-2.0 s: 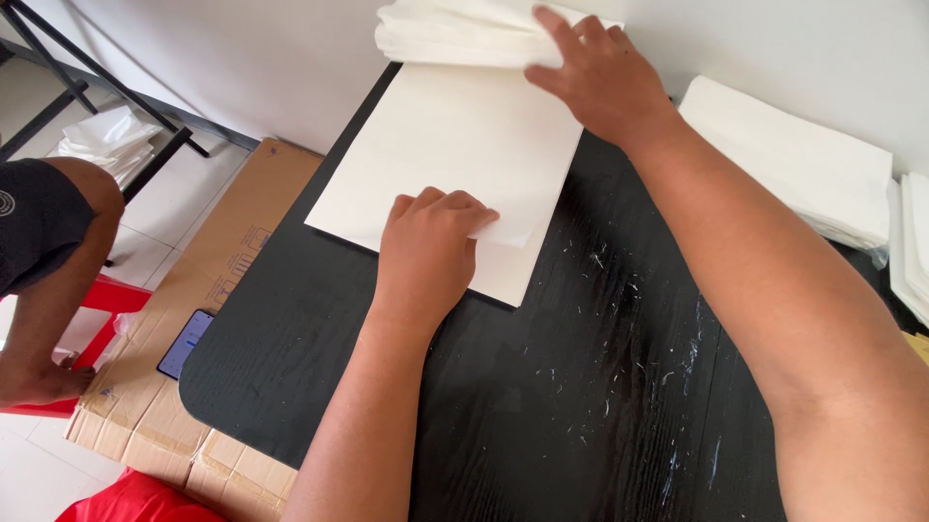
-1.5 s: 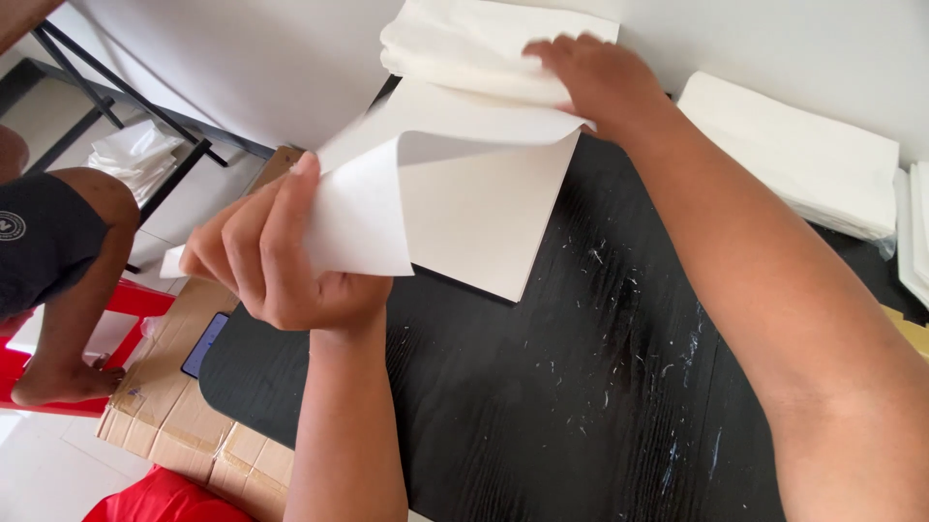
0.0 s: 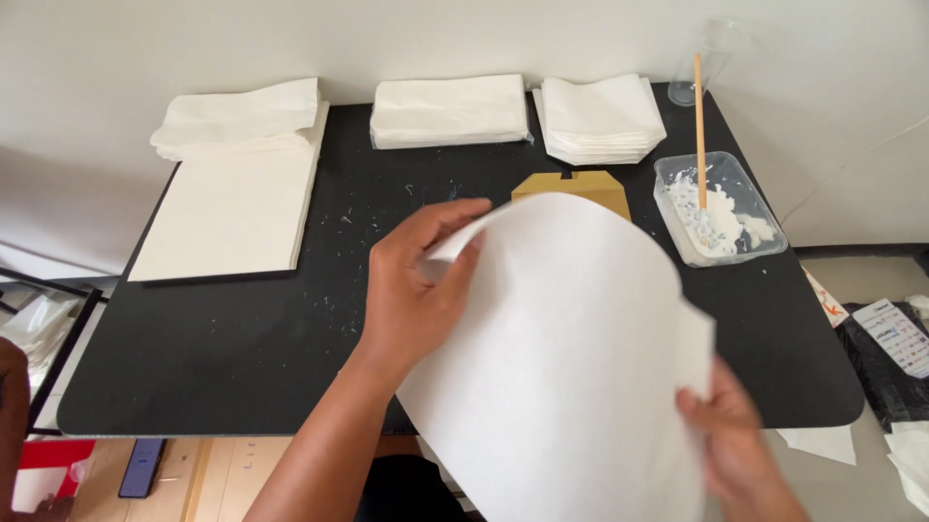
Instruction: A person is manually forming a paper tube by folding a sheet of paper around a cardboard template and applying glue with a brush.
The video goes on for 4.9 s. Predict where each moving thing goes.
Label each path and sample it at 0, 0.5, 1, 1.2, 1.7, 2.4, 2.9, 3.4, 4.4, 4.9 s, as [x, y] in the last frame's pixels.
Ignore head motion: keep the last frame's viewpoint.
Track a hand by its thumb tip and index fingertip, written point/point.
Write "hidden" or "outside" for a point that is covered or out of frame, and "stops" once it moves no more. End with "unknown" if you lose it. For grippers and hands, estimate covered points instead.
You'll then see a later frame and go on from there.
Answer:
white paper sheet: [566, 355] [579, 336] [592, 325] [585, 328] [590, 319] [585, 322] [560, 340] [573, 231] [565, 221] [531, 226]
yellow cardboard template: [573, 186] [573, 186] [573, 186] [573, 186] [573, 186] [573, 186] [573, 186] [619, 378] [544, 358] [413, 354]
right hand: [682, 392]/[677, 346] [677, 302]/[708, 268] [690, 307]/[724, 266] [683, 299]/[716, 259] [685, 302]/[716, 267] [687, 307]/[712, 270] [684, 292]/[736, 238] [669, 153]/[696, 101] [675, 168]/[704, 125] [612, 190]/[626, 144]

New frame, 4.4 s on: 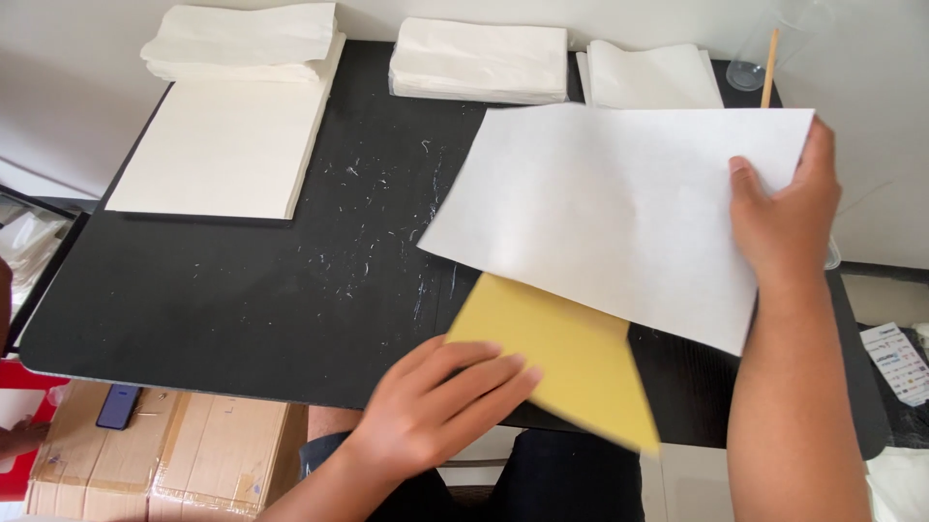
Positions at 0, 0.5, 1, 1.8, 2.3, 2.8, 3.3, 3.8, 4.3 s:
white paper sheet: [617, 210] [571, 208] [522, 292] [436, 155] [474, 196] [516, 144] stops
yellow cardboard template: [559, 355] [393, 327] [310, 312] [488, 303] [550, 293] [558, 293] [556, 290] [552, 293] [548, 292]
right hand: [745, 163]/[791, 115] [664, 178]/[691, 126] [555, 243]/[564, 190] [611, 205]/[585, 181] [628, 187]/[608, 163] [637, 187]/[613, 165] [637, 187]/[610, 166] [617, 189]/[611, 166] [632, 189]/[614, 167]

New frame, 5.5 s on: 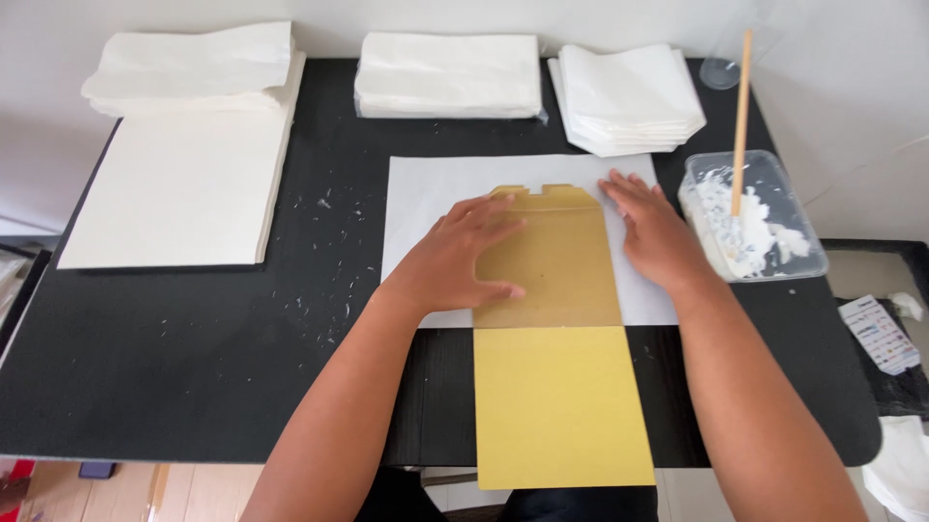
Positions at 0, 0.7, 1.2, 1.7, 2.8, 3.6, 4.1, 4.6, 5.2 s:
white paper sheet: [501, 173] [501, 173] [501, 173] [501, 173] [453, 231] [455, 232] [465, 236] stops
wooden glue brush: [742, 128] [742, 128] [742, 128] [742, 128] [742, 128] [742, 128] [742, 128] [743, 123] outside
left hand: [515, 293]/[523, 224] [521, 308]/[520, 232] [523, 303]/[521, 223] [521, 303]/[519, 223] [416, 184]/[401, 156] [409, 192]/[401, 149] [431, 201]/[413, 170] [448, 196]/[435, 163] [448, 195]/[446, 168]
right hand: [625, 214]/[602, 186] [629, 210]/[598, 180] [633, 213]/[599, 179] [625, 189]/[611, 165] [563, 221]/[568, 176] [571, 207]/[581, 167] [724, 116]/[717, 99] [732, 109]/[725, 118] outside

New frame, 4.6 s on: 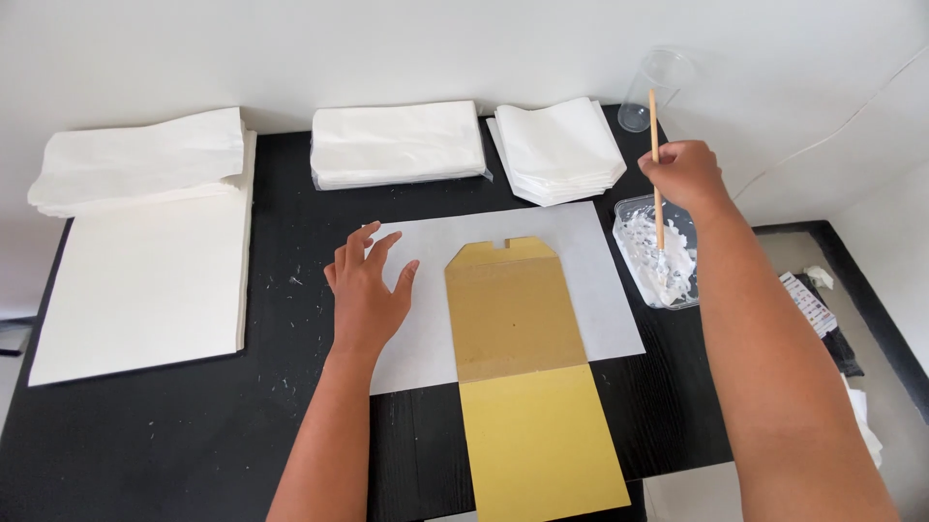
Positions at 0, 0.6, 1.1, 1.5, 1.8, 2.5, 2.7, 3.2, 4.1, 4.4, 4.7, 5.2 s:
white paper sheet: [433, 297] [433, 297] [433, 297] [433, 297] [433, 297] [433, 297] [433, 297] [433, 297] [402, 288] stops
wooden glue brush: [656, 171] [819, 235] [799, 227] [810, 226] [804, 224] [789, 183] [718, 159] [689, 155] stops
left hand: [414, 265]/[399, 237] [414, 265]/[410, 242] [423, 266]/[421, 245] [424, 267]/[423, 245] [425, 267]/[423, 247] [430, 269]/[428, 248] [439, 272]/[436, 247] [507, 338]/[489, 268] stops
right hand: [645, 161]/[641, 167] [813, 229]/[800, 213] [779, 221]/[759, 216] [799, 219]/[785, 214] [796, 217]/[779, 214] [765, 191]/[775, 173] [708, 168]/[738, 154] [583, 336]/[608, 301] [580, 316]/[616, 276] [571, 330]/[575, 321] [552, 337]/[556, 328] [526, 355]/[531, 356]

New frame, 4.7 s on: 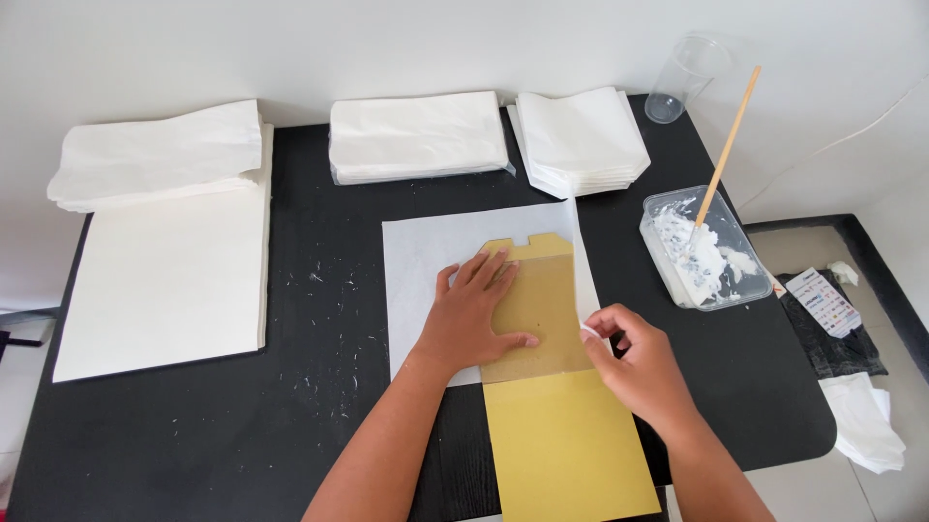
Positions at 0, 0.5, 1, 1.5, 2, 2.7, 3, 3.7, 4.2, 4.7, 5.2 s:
white paper sheet: [427, 290] [426, 290] [429, 289] [435, 303] [455, 309] stops
left hand: [537, 342]/[517, 267] [536, 342]/[514, 268] [536, 338]/[535, 287] [545, 355]/[543, 300] [545, 355]/[544, 305] [584, 383]/[615, 348] [583, 328]/[611, 300] [584, 289]/[588, 233] [576, 388]/[581, 341] [574, 387]/[578, 347] [569, 385]/[575, 350]
right hand: [584, 340]/[587, 331] [556, 358]/[560, 359] [553, 386]/[545, 370] [565, 404]/[555, 387] [570, 405]/[584, 356] [578, 400]/[593, 385] [577, 401]/[588, 378] [577, 401]/[590, 386] [578, 395]/[596, 345] [576, 293]/[576, 263] [559, 238]/[562, 205]

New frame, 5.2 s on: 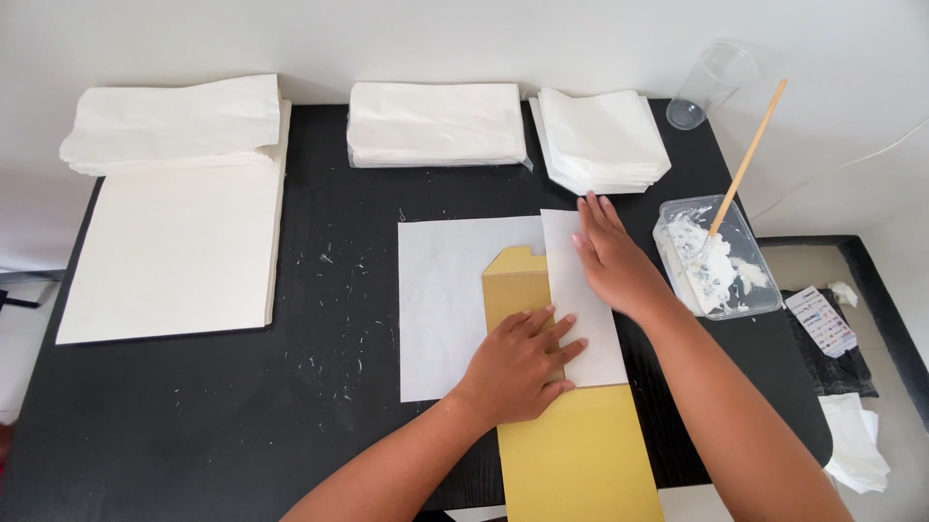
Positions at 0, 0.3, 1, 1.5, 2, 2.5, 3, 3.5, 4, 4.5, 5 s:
white paper sheet: [464, 302] [464, 302] [464, 302] [464, 302] [465, 309] [551, 301] [540, 313] [546, 294] [547, 291] [544, 279] [544, 279]
left hand: [575, 383]/[582, 348] [575, 385]/[582, 344] [567, 381]/[573, 339] [421, 248]/[401, 210] [436, 272]/[386, 229] [500, 282]/[516, 278] [535, 293]/[512, 313] [547, 359]/[549, 320] [557, 370]/[558, 320] [568, 373]/[573, 316] [570, 374]/[562, 317]
right hand: [575, 235]/[579, 203] [597, 389]/[603, 343] [585, 347]/[577, 313] [584, 346]/[578, 313] [586, 346]/[578, 313] [574, 355]/[563, 321] [582, 355]/[558, 322] [590, 352]/[567, 324] [586, 355]/[579, 307] [590, 348]/[583, 299] [487, 300]/[474, 269]

